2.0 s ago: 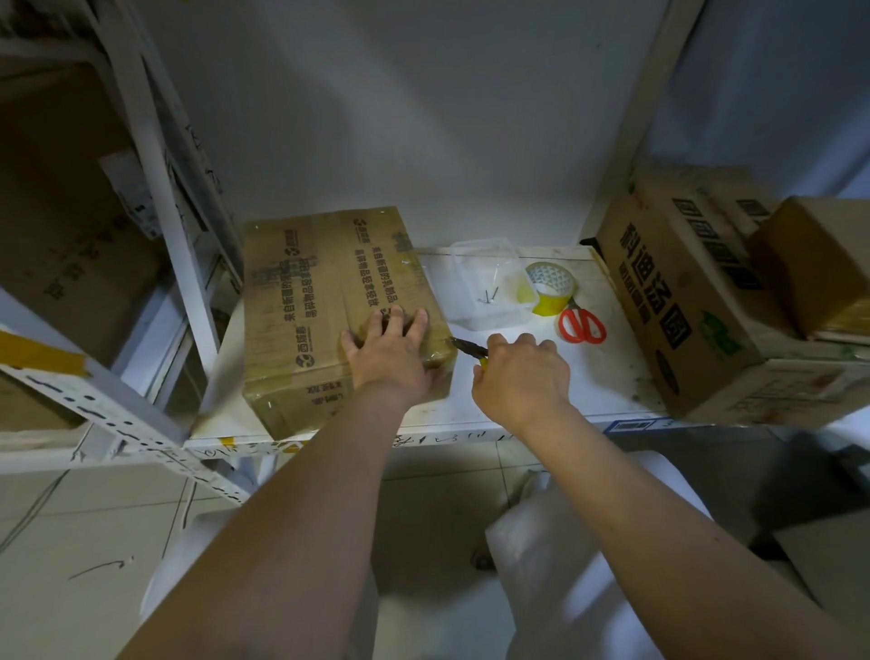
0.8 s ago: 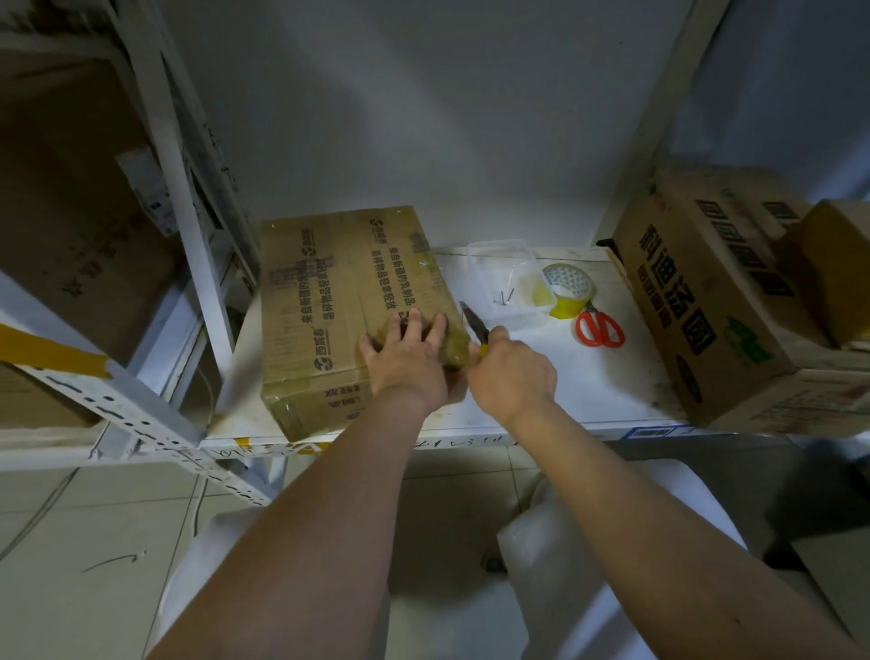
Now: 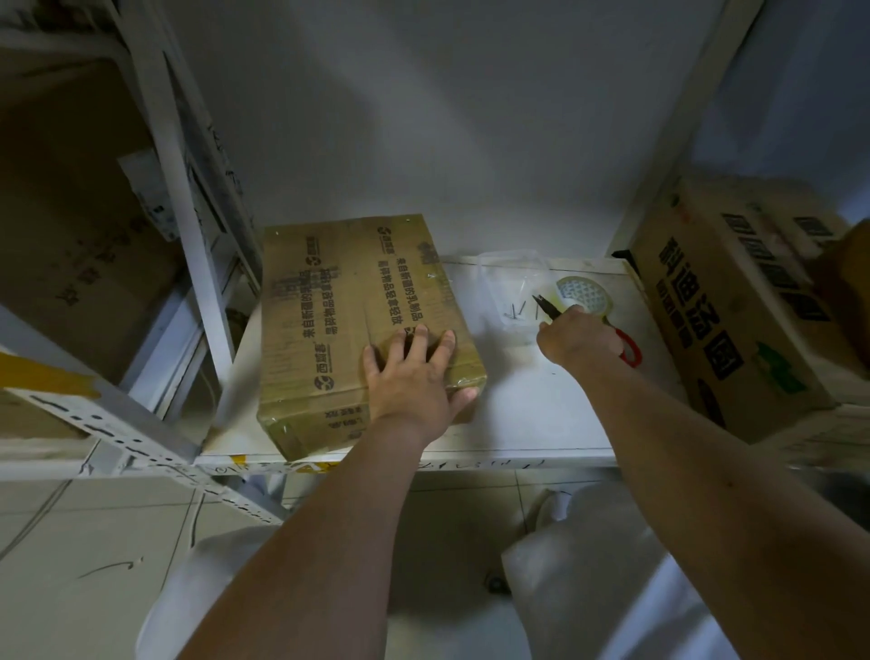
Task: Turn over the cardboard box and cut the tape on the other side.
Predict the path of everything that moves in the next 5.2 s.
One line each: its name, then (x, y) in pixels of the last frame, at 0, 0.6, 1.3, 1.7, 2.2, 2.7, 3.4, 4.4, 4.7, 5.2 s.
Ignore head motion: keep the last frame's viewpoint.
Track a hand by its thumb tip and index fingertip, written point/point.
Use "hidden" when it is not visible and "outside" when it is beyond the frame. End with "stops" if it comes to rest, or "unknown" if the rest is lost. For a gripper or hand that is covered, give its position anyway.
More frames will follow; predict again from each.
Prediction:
taped cardboard box: (362, 327) (362, 327) (362, 326) (368, 332) (387, 334) (385, 335) (385, 334) (370, 323) (378, 312) (379, 315)
yellow-handled pliers: (551, 312) (548, 301) (469, 351) (475, 349) (418, 433) (379, 429) (375, 437) (487, 315) (559, 296) (553, 301)
left hand: (477, 380)/(450, 321) (479, 384)/(450, 323) (331, 369)/(284, 341) (296, 405)/(313, 392) (349, 415)/(333, 385) (347, 411)/(333, 379) (347, 413)/(333, 380) (418, 352)/(387, 336) (489, 343)/(460, 311) (484, 341)/(457, 309)
right hand: (547, 323)/(578, 319) (543, 311)/(574, 302) (463, 366)/(477, 357) (476, 374)/(473, 349) (418, 443)/(440, 423) (407, 460)/(417, 427) (393, 467)/(406, 450) (489, 341)/(495, 332) (558, 319)/(568, 319) (551, 320)/(557, 326)

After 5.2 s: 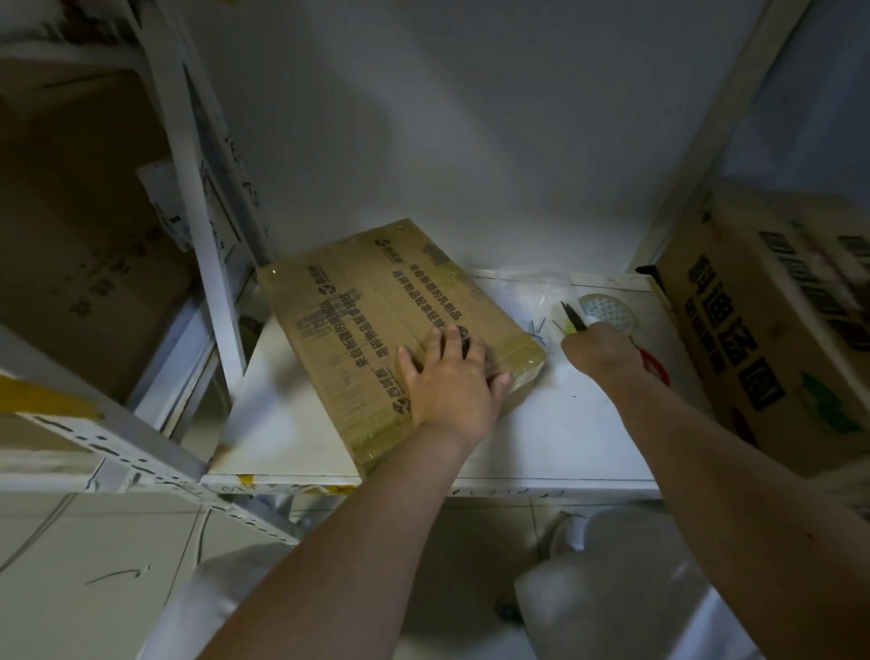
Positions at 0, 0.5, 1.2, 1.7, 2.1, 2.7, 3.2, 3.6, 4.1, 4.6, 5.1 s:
taped cardboard box: (394, 333) (381, 360) (334, 400) (335, 380) (364, 360) (366, 370) stops
yellow-handled pliers: (576, 321) (508, 363) (493, 323) (464, 297) (501, 331) (420, 418) (408, 414) (409, 406) (502, 294) (563, 311) (516, 332)
small metal nail: hidden hidden hidden hidden (411, 376) (405, 392) (406, 393) (402, 373) (491, 280) (551, 311) hidden
left hand: (504, 365)/(475, 329) (369, 366)/(305, 351) (293, 424)/(180, 460) (318, 401)/(216, 471) (301, 349)/(251, 334) (388, 410)/(359, 365) (386, 408)/(358, 366) (390, 413)/(362, 367) (407, 383)/(383, 365) (480, 352)/(456, 322) (477, 364)/(458, 327)
right hand: (574, 342)/(581, 348) (501, 387)/(507, 385) (481, 353)/(491, 343) (453, 319)/(465, 299) (495, 360)/(512, 345) (427, 441)/(449, 415) (429, 452)/(442, 423) (405, 422)/(425, 422) (494, 313)/(509, 316) (564, 336)/(570, 340) (507, 357)/(517, 366)

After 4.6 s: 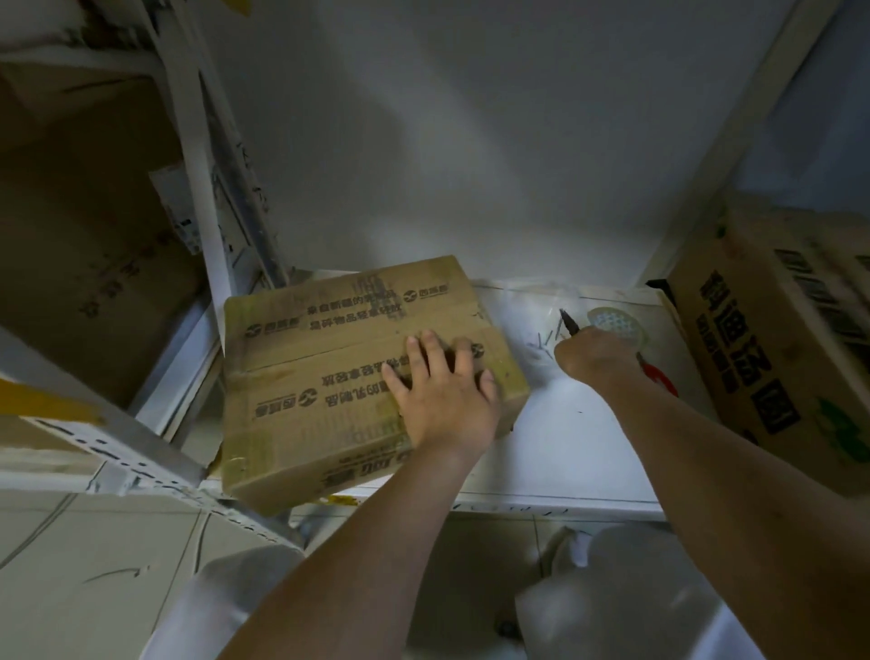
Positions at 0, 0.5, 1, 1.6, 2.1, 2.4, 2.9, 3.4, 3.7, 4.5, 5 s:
taped cardboard box: (364, 374) (363, 379) (359, 403) (365, 405) (364, 407) (365, 405) (366, 404) (364, 402) (364, 403) (363, 403) (362, 391)
yellow-handled pliers: (571, 325) (522, 346) (528, 408) (546, 440) (539, 440) (538, 450) (532, 449) (537, 437) (533, 440) (558, 371) (574, 329)
small metal nail: hidden hidden hidden hidden hidden (512, 429) (509, 423) (512, 421) (508, 426) (530, 338) (555, 326)
left hand: (485, 366)/(461, 334) (481, 378)/(463, 339) (495, 434)/(473, 386) (503, 435)/(476, 383) (503, 439)/(478, 386) (504, 439)/(479, 388) (504, 438)/(479, 388) (504, 438)/(479, 387) (504, 441)/(478, 388) (509, 433)/(479, 396) (523, 405)/(482, 366)
right hand: (571, 350)/(577, 355) (512, 371)/(523, 381) (527, 437)/(536, 440) (561, 453)/(561, 429) (573, 458)/(564, 439) (561, 479)/(558, 457) (551, 482)/(553, 464) (562, 462)/(560, 428) (563, 461)/(561, 434) (564, 401)/(563, 385) (585, 352)/(589, 345)

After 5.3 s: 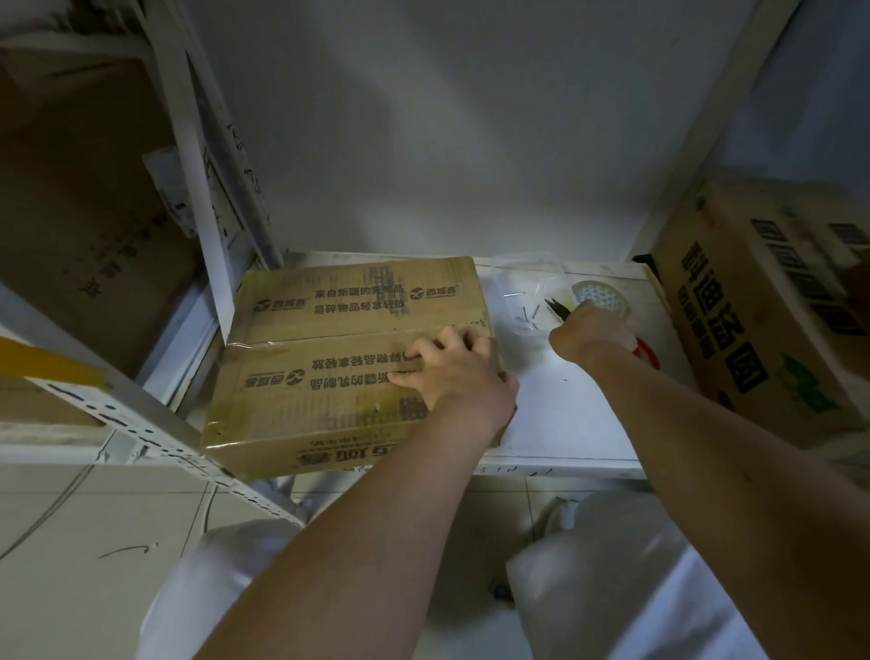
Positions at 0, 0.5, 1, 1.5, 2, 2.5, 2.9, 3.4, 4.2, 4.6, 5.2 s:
taped cardboard box: (353, 361) (356, 370) (388, 363) (360, 341) (361, 344) (361, 346) (360, 346) (359, 346) (359, 338) (367, 329) (366, 337)
yellow-handled pliers: (560, 312) (536, 284) (512, 319) (498, 333) (505, 384) (494, 386) (492, 384) (492, 389) (527, 318) (556, 294) (562, 307)
small metal nail: hidden hidden hidden hidden hidden (471, 382) (471, 382) (474, 380) (508, 309) (538, 290) hidden
left hand: (506, 367)/(468, 332) (508, 433)/(478, 365) (394, 472)/(424, 408) (363, 413)/(358, 365) (455, 424)/(472, 366) (434, 425)/(460, 359) (429, 429)/(460, 362) (423, 432)/(461, 362) (469, 360)/(451, 336) (476, 335)/(451, 294) (475, 337)/(451, 295)
right hand: (566, 334)/(585, 315) (537, 312)/(551, 301) (523, 354)/(516, 345) (483, 371)/(493, 376) (512, 420)/(525, 400) (508, 422)/(516, 403) (504, 418)/(510, 414) (500, 422)/(508, 413) (528, 344)/(535, 342) (556, 313)/(566, 313) (564, 327)/(592, 303)

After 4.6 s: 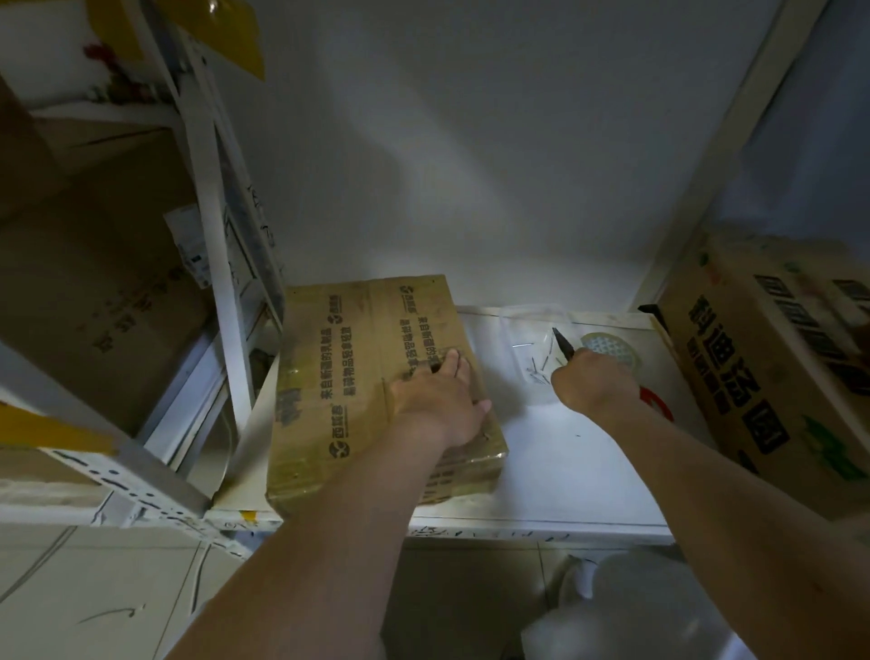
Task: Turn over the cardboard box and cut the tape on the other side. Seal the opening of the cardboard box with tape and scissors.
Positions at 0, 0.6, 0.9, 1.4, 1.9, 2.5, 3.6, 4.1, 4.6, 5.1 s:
yellow-handled pliers: (565, 347) (572, 359) (582, 374) (611, 444) (637, 462) (648, 485) stops
yellow tape roll: (610, 352) (610, 352) (610, 352) (610, 352) (610, 352) (604, 359) (608, 339) (554, 442) (548, 447) (555, 446)
left hand: (489, 394)/(462, 349) (487, 395)/(462, 351) (484, 398)/(465, 354) (473, 414)/(474, 373) (473, 413)/(476, 371) (475, 392)/(466, 410) (483, 384)/(479, 397) (545, 471)/(566, 423) (568, 481)/(555, 470) (571, 463)/(578, 454)
right hand: (568, 369)/(577, 368) (577, 382)/(603, 358) (579, 398)/(605, 387) (604, 466)/(624, 455) (628, 473)/(660, 454) (630, 384)/(622, 357) (633, 349)/(621, 356) (581, 468)/(564, 455) (655, 406)/(653, 406) (648, 413)/(661, 415)

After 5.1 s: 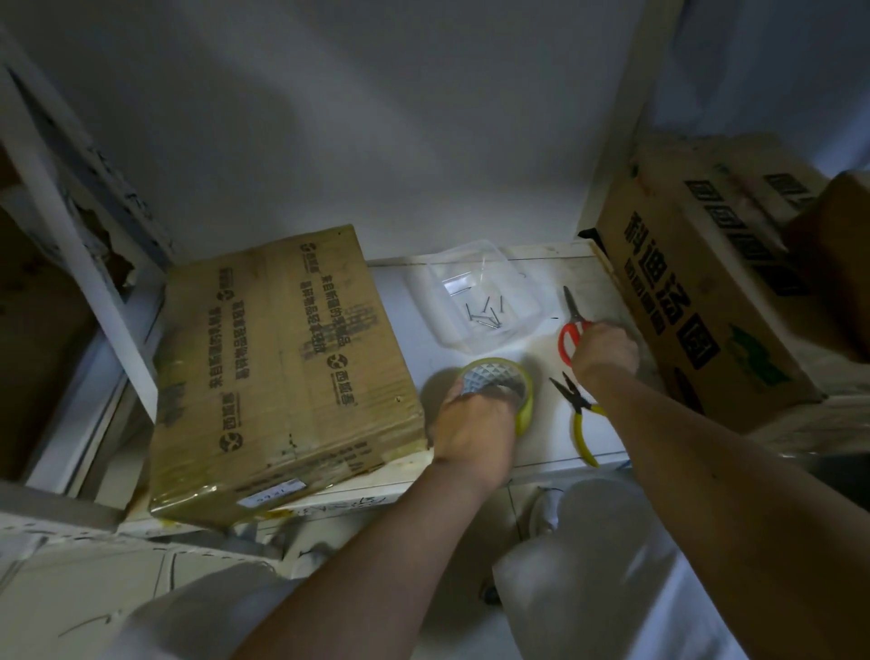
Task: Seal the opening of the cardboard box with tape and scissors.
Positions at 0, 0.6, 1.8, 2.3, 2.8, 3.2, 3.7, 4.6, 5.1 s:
yellow tape roll: (495, 392) (498, 348) (439, 444) (357, 617) (376, 407) (343, 395) (364, 417) (400, 506) (418, 507)
red-handled scissors: (574, 332) (572, 373) (507, 444) stops
left hand: (501, 410)/(511, 399) (497, 327)/(503, 349) (424, 349)/(443, 345) (364, 414)/(371, 485) (404, 365)/(411, 380) (378, 361)/(391, 342) (396, 381)/(407, 367) (437, 434)/(420, 449) (452, 456)/(431, 450)
right hand: (585, 344)/(598, 344) (561, 377)/(589, 388) (459, 354)/(420, 328) (383, 457)/(365, 452) (405, 280)/(406, 302) (344, 312)/(362, 269) (389, 318)/(387, 325) (422, 352)/(413, 368) (401, 380)/(400, 381)

